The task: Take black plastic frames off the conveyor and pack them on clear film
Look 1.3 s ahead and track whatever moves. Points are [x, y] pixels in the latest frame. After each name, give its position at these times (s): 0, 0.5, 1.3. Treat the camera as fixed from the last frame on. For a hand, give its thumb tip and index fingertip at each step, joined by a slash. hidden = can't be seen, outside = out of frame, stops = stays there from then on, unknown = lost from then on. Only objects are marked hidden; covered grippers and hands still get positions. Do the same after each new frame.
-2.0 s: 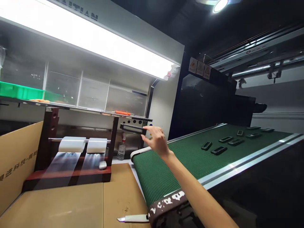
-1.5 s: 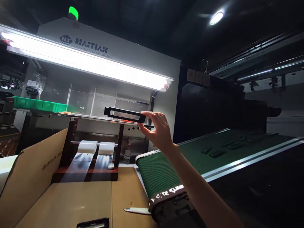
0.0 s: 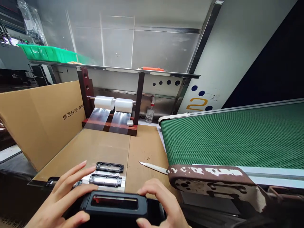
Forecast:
black plastic frame: [115, 203] [92, 205] [82, 224]
left hand: [84, 208]/[93, 186] [65, 211]/[76, 189] outside/[65, 200]
right hand: [139, 213]/[141, 198] [110, 217]/[115, 196] outside/[109, 211]

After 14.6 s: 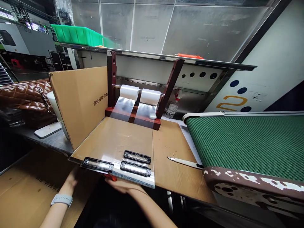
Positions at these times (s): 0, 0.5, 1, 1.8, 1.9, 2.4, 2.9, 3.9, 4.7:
black plastic frame: hidden hidden hidden [133, 186] [141, 181] [140, 186] [139, 186] [139, 205] [147, 167]

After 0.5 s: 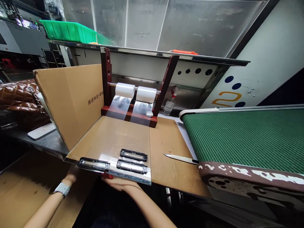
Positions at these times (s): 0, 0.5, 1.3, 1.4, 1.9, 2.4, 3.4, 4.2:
black plastic frame: hidden hidden [127, 184] [135, 178] [134, 184] [134, 184] [133, 202] [142, 165]

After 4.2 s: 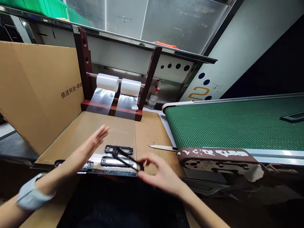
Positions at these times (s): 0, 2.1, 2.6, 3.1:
black plastic frame: [127, 160] hidden hidden [120, 160]
black plastic frame: [294, 117] [294, 117] [286, 106] [135, 146]
right hand: [135, 182]/[135, 171] [267, 111]/[278, 108] [273, 98]/[286, 96] [161, 154]/[159, 145]

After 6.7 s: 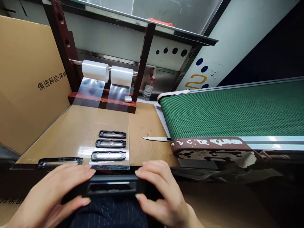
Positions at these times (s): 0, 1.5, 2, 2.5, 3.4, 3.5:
black plastic frame: [113, 186] outside hidden hidden hidden hidden
slim metal knife: [157, 139] [157, 139] [157, 139] [139, 136] hidden hidden
right hand: [143, 189]/[138, 177] outside unknown

